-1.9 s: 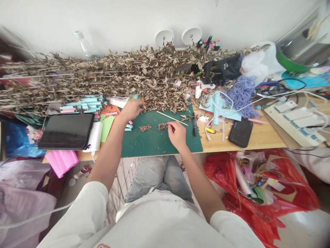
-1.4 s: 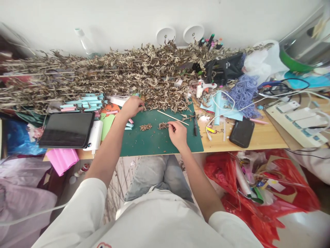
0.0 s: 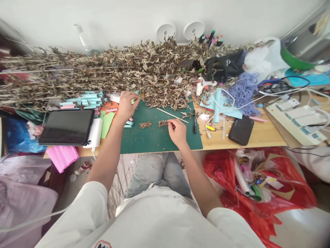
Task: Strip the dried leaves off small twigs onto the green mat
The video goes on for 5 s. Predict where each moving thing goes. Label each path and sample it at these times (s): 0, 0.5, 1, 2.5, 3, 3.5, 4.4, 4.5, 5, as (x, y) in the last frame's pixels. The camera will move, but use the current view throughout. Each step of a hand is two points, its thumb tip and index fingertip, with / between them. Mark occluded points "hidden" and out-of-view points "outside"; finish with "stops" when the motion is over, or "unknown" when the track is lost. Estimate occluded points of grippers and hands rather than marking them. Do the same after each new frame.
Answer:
small dried leafy twig: (139, 99) (136, 96) (158, 119) (162, 123) stops
left hand: (139, 100)/(140, 100) (137, 93)/(136, 96) (160, 117)/(160, 116) (163, 125)/(162, 123) (162, 125)/(160, 121) (162, 126)/(162, 124) (162, 123)/(161, 121) stops
right hand: (170, 123)/(166, 122) (170, 123)/(166, 122) (170, 120)/(169, 115) (164, 125)/(161, 126) (163, 125)/(162, 122) (164, 126)/(161, 126) (164, 123)/(161, 122) (164, 123)/(161, 124) (167, 122)/(165, 123)

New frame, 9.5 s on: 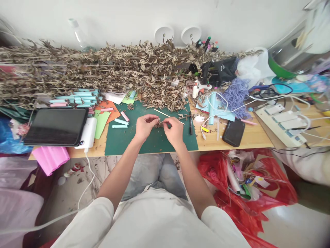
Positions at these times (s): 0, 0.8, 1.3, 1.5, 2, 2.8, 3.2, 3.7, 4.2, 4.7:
left hand: (160, 120)/(159, 118) (161, 123)/(160, 122) (160, 121)/(159, 119) (162, 122)/(160, 120) (163, 122)/(161, 121) (159, 121)/(159, 121) (162, 121)/(161, 121) (159, 124)/(161, 125) (158, 124)/(161, 126) (158, 122)/(161, 121)

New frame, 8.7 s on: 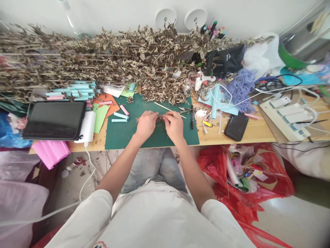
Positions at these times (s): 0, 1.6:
left hand: (156, 116)/(160, 115) (158, 108)/(166, 105)
right hand: (165, 117)/(162, 116) (160, 112)/(157, 115)

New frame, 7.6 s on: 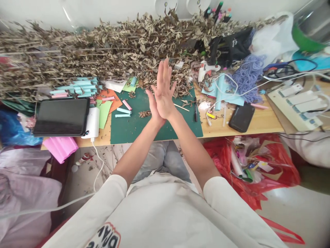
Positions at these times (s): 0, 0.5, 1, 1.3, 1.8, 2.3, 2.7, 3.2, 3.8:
small clump of dried leaves: hidden hidden (162, 105) (161, 109) (158, 108) (161, 111) (161, 111) (159, 111) (162, 107)
left hand: (151, 90)/(160, 75) (158, 83)/(160, 71) (159, 90)/(161, 78) (145, 89)/(156, 85) (142, 102)/(145, 100) (163, 111)/(162, 107) (162, 113)/(160, 110) (160, 112)/(158, 110) (162, 108)/(161, 106)

